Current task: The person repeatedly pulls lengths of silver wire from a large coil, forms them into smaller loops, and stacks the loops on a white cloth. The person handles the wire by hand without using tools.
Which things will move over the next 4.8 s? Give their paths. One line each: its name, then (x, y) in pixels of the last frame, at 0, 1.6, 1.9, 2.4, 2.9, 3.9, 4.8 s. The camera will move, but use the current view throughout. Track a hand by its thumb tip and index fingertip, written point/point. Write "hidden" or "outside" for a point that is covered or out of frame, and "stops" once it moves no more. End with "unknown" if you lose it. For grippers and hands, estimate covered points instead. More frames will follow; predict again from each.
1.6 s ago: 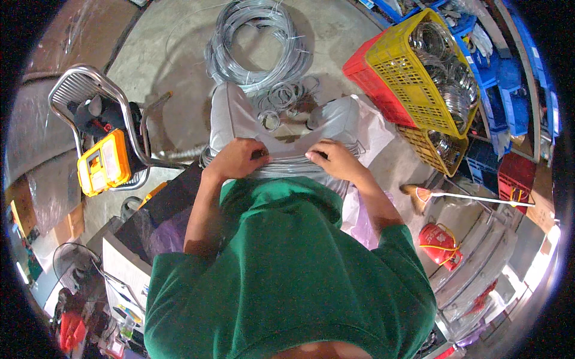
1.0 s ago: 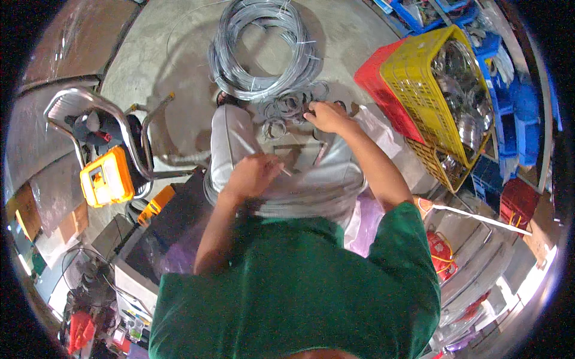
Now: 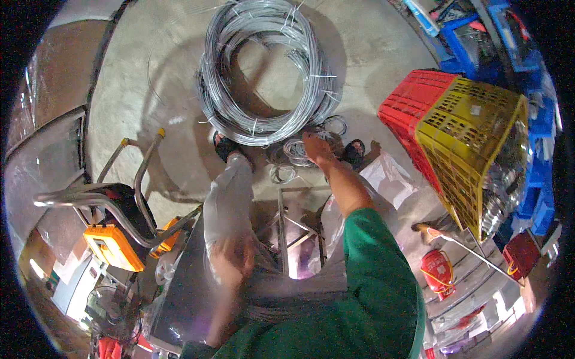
small silver wire coil: (299, 151) outside outside outside outside (310, 351) (307, 320)
left hand: (247, 245)/(237, 237) outside outside outside outside outside (268, 354)/outside
right hand: (309, 145)/(307, 138) outside outside outside outside outside (347, 346)/(336, 335)

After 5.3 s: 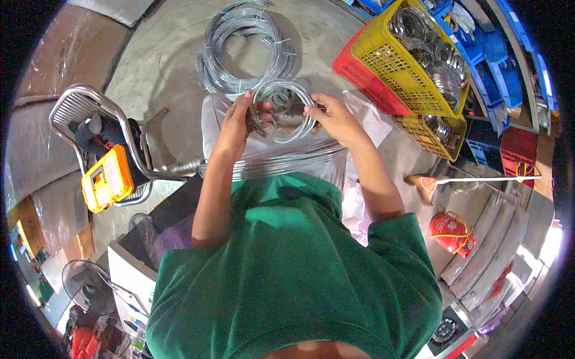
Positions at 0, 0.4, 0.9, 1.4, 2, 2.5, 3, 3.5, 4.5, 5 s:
small silver wire coil: (282, 111) (282, 97) stops
small silver wire coil: hidden hidden hidden (284, 146) (290, 150) (286, 82) (279, 90) (283, 57) (315, 98) (179, 19)
left hand: (246, 94)/(259, 97) (236, 109)/(238, 105) (267, 166)/(264, 160) (268, 155)/(265, 151) (270, 162)/(265, 156) (227, 110)/(214, 108) (238, 104)/(228, 100) (239, 113)/(260, 131) (291, 114)/(289, 145) (35, 94)/(60, 94)
right hand: (305, 109)/(304, 105) (298, 100)/(310, 90) (311, 146)/(309, 138) (305, 154)/(308, 146) (317, 152)/(322, 146) (438, 75)/(443, 62) (347, 99)/(348, 92) (386, 1)/outside (325, 95)/(325, 71) (263, 91)/(259, 89)

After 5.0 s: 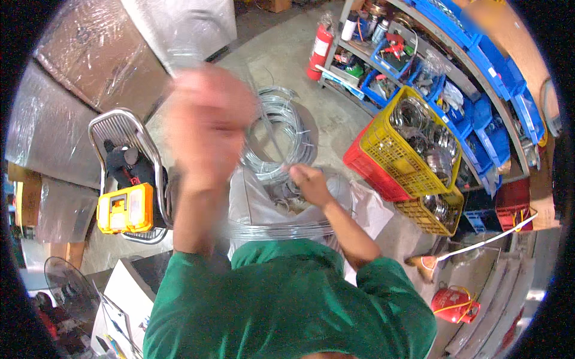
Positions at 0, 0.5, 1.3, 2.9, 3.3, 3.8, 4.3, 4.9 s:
small silver wire coil: (256, 103) (292, 129) (288, 158) (89, 14) (214, 49) (270, 87) (270, 172) (289, 199)
left hand: (191, 99)/(206, 114) (308, 172)/(302, 166) (306, 198)/(293, 192) unknown
right hand: (292, 170)/(288, 168) (310, 189)/(314, 186) (331, 192)/(336, 182) unknown

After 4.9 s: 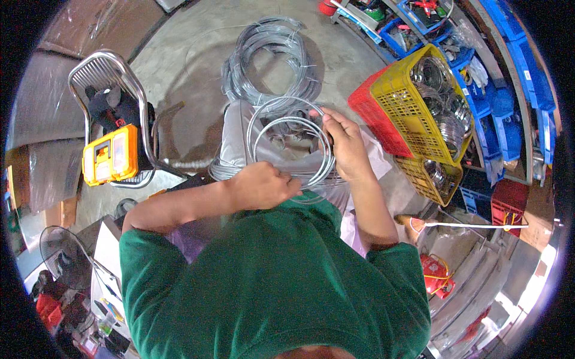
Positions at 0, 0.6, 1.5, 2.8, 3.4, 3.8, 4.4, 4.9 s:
small silver wire coil: (290, 146) (291, 146) (300, 184) (321, 176) (154, 68) (281, 86) (268, 69) (204, 46)
left hand: (292, 196)/(283, 185) (294, 190)/(284, 179) (299, 232)/(284, 218) (290, 193)/(271, 205) (65, 96)/(74, 131) (206, 75)/(214, 107) (209, 69)/(225, 96) (133, 49)/(140, 76)
right hand: (324, 117)/(310, 115) (300, 197)/(300, 188) (339, 235)/(340, 228) (365, 153)/(365, 135) (295, 69)/(295, 69) (322, 60)/(313, 64) (282, 105)/(270, 94) (351, 130)/(353, 128)

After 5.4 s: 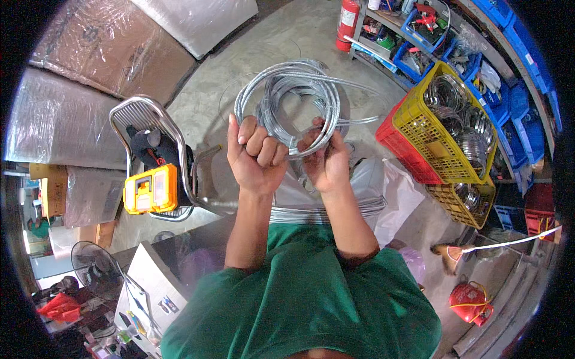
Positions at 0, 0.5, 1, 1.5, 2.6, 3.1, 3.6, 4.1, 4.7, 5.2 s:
small silver wire coil: (287, 109) (292, 116) (229, 86) (304, 103) (339, 171) (335, 178) (321, 209) (310, 236) (312, 236) (321, 234)
left hand: (227, 116)/(239, 141) (247, 119)/(262, 142) (182, 82)/(195, 100) (247, 108)/(257, 130) (309, 141)/(325, 155) (305, 152)/(319, 169) (312, 193)/(316, 183) (279, 231)/(288, 215) (314, 205)/(317, 220) (314, 208)/(315, 224)
right hand: (331, 124)/(317, 123) (293, 140)/(285, 139) (323, 200)/(322, 199) (321, 127)/(313, 121) (335, 150)/(333, 132) (336, 160)/(332, 142) (329, 183)/(326, 181) (325, 211)/(321, 207) (327, 203)/(323, 200) (345, 188)/(338, 188)

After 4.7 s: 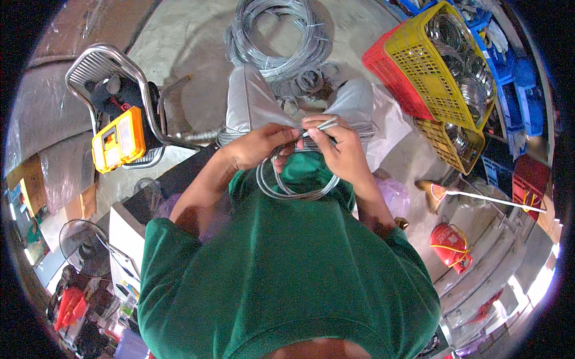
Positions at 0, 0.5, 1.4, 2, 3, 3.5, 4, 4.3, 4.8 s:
small silver wire coil: (298, 169) (308, 165) (307, 138) (297, 155) (291, 169) (321, 132) (309, 114) (306, 91) (312, 76)
left hand: (299, 131)/(302, 149) (299, 134)/(300, 153) (283, 90)/(274, 116) (305, 145)/(290, 160) (284, 134)/(268, 166) (289, 81)/(285, 111) (261, 78)/(271, 105) (260, 68)/(286, 78) (260, 93)/(263, 94)
right hand: (315, 129)/(309, 125) (337, 111)/(328, 111) (334, 103)/(332, 99) (334, 148)/(346, 137) (340, 155)/(359, 144) (341, 108)/(327, 124) (361, 101)/(322, 109) (333, 93)/(328, 84) (323, 74)/(326, 73)

